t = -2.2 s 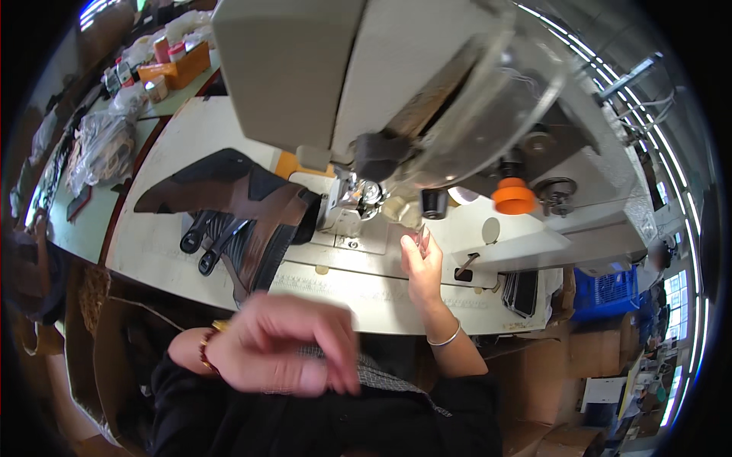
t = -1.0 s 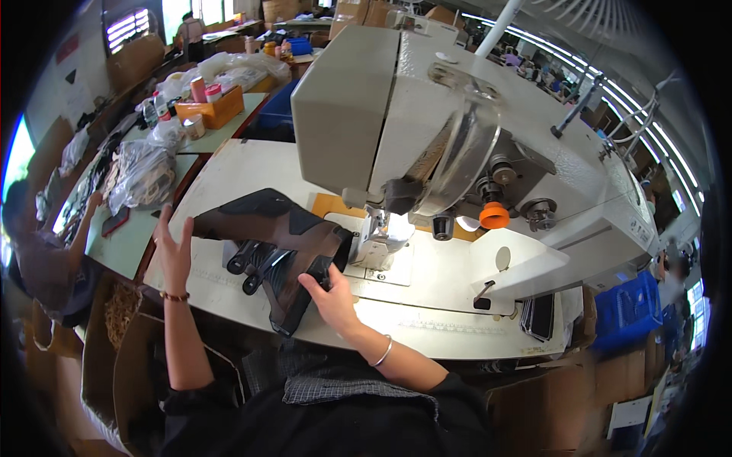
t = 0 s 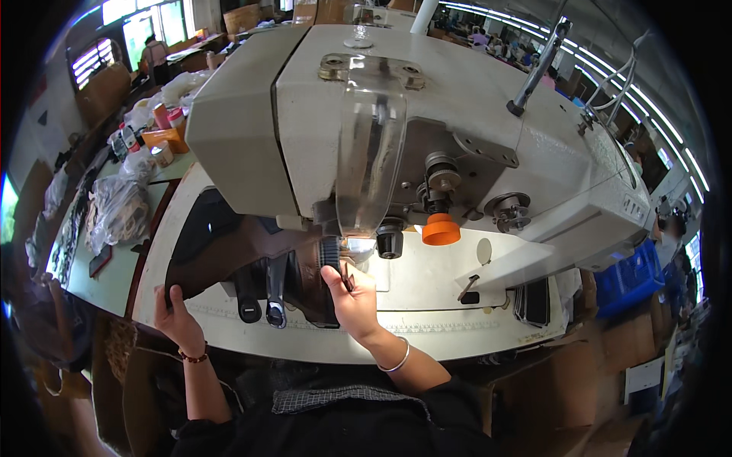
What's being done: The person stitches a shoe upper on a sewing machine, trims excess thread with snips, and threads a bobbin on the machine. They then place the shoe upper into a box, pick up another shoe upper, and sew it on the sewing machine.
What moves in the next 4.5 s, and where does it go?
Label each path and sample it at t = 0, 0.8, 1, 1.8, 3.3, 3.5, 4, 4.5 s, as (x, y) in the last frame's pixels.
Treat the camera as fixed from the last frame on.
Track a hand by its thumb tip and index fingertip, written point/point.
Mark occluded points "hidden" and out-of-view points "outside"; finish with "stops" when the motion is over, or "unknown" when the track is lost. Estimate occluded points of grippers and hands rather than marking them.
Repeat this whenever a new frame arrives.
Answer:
brown and black boot upper: (257, 249) (284, 257) (267, 258) (290, 267) (287, 255) (286, 259) stops
metal thread snips: (347, 278) (381, 304) (385, 303) (448, 317) stops
left hand: (172, 287)/(173, 285) (267, 290)/(251, 257) (360, 310)/(357, 261) (354, 286)/(353, 247) (237, 242)/(218, 232) (232, 245)/(234, 233) (228, 237)/(230, 227) (229, 236)/(230, 228)
right hand: (326, 272)/(327, 282) (355, 294)/(358, 312) (369, 298)/(366, 289) (556, 292)/(571, 286) (655, 197)/(645, 195) (657, 202)/(648, 198) (659, 212)/(653, 206) (661, 221)/(655, 211)

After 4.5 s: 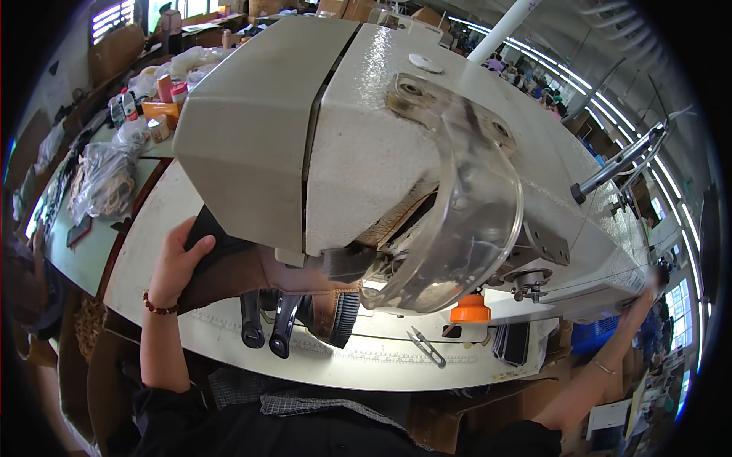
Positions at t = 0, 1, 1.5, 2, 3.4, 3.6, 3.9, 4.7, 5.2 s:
brown and black boot upper: (265, 272) (269, 268) (271, 264) (273, 265) (237, 271) stops
left hand: (213, 237)/(216, 227) (216, 234)/(218, 223) (212, 240)/(199, 215) (302, 314)/(300, 271) (344, 324)/(336, 297) (345, 324)/(335, 300) (346, 322)/(331, 304) (345, 319)/(326, 307) (346, 315)/(326, 304)
right hand: (650, 279)/(646, 268) (644, 293)/(642, 281) (379, 320)/(377, 301) (313, 329)/(312, 315) (310, 344)/(303, 333) (309, 346)/(304, 337) (311, 343)/(306, 334) (309, 345)/(312, 328) (309, 346)/(310, 340)

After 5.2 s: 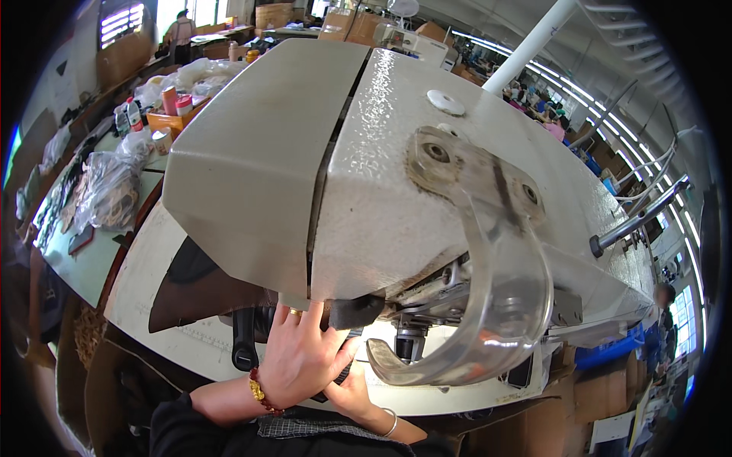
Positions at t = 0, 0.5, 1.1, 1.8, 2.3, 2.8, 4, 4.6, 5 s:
brown and black boot upper: (240, 295) (239, 294) (234, 290) (236, 290) (235, 287) (242, 283) (244, 373) (248, 412) (251, 404)
left hand: (350, 344)/(330, 333) (348, 351)/(336, 333) (343, 345)/(332, 332) (343, 343)/(336, 323) (346, 335)/(333, 326) (348, 341)/(345, 317) (165, 373)/(147, 363) (247, 391)/(249, 388) (240, 398)/(235, 405)
right hand: (312, 373)/(313, 367) (312, 370)/(314, 366) (308, 374)/(309, 359) (313, 369)/(311, 346) (314, 364)/(314, 339) (321, 356)/(314, 349) (318, 398)/(312, 383) (294, 431)/(288, 417) (276, 414)/(268, 407)

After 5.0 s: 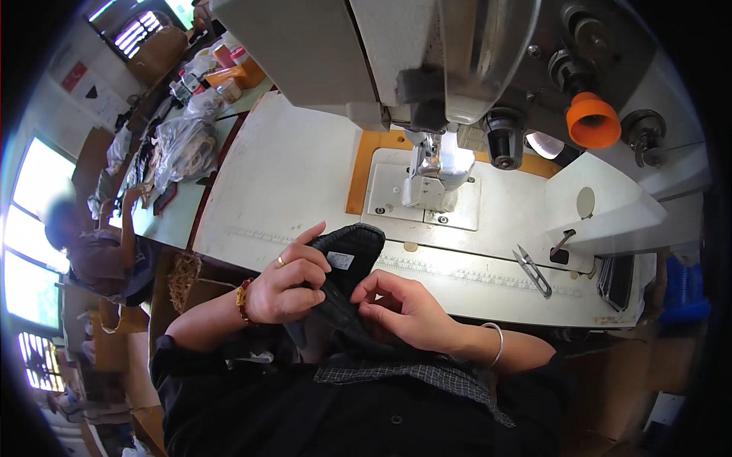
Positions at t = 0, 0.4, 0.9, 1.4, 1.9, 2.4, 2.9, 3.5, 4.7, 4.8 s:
brown and black boot upper: (335, 297) (331, 302) (327, 314) (345, 305) (367, 301) stops
metal thread snips: (532, 271) (532, 271) (532, 271) (532, 271) (534, 269) (491, 280) (422, 269) (422, 267) (427, 270) (428, 271)
left hand: (324, 292)/(317, 297) (321, 305)/(312, 316) (313, 310)/(311, 322) (359, 281)/(366, 264) (419, 262)/(422, 265) (426, 270)/(432, 272) (429, 270)/(441, 267) (431, 270)/(441, 265) (424, 269)/(439, 262) (425, 270)/(437, 263)
right hand: (363, 310)/(355, 300) (358, 323)/(351, 314) (365, 352)/(360, 346) (463, 281)/(466, 272) (547, 283)/(553, 267) (502, 284)/(497, 273) (444, 280)/(430, 263) (446, 276)/(430, 261) (443, 283)/(433, 261) (442, 285)/(436, 262)

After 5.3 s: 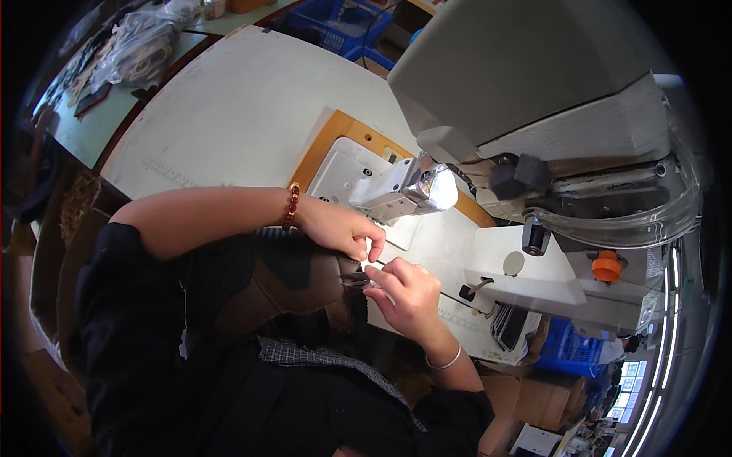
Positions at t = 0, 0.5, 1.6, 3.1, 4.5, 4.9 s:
brown and black boot upper: (280, 286) (281, 288) (261, 291) (265, 265) (113, 284) hidden
metal thread snips: (364, 281) (364, 274) (354, 275) (438, 284) (455, 294) (455, 294)
left hand: (360, 261)/(366, 261) (365, 260)/(376, 251) (322, 271)/(330, 264) (195, 162)/(203, 157) (99, 264)/(93, 265) (133, 338)/(131, 348)
right hand: (366, 293)/(369, 271) (366, 281)/(366, 267) (355, 284)/(366, 269) (432, 289)/(447, 279) (464, 365)/(470, 347) (462, 297)/(470, 287)

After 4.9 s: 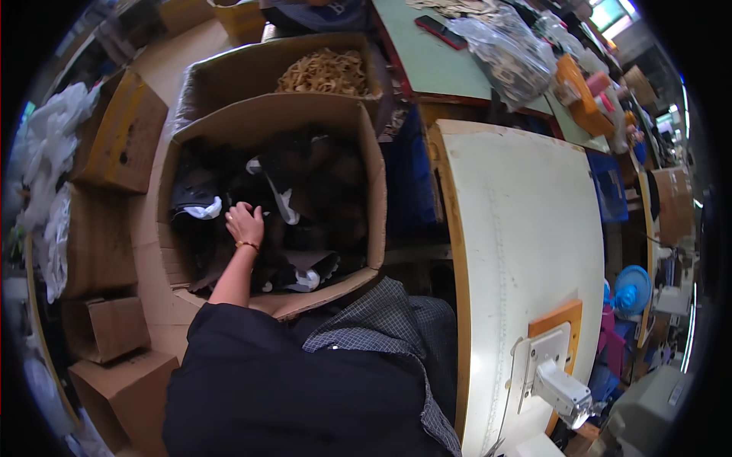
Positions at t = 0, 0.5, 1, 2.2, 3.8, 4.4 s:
dark boot upper with white lining: hidden hidden hidden (552, 292) (576, 329) (509, 411)
left hand: (259, 209)/(247, 210) (276, 143)/(269, 146) (525, 289)/(515, 256) (553, 173)/(557, 208) (575, 287)/(582, 290) (529, 407)/(543, 398)
right hand: (486, 454)/(493, 453) (480, 456)/outside outside (481, 370)/(533, 362) (552, 372)/(580, 361) (525, 415)/(529, 410)

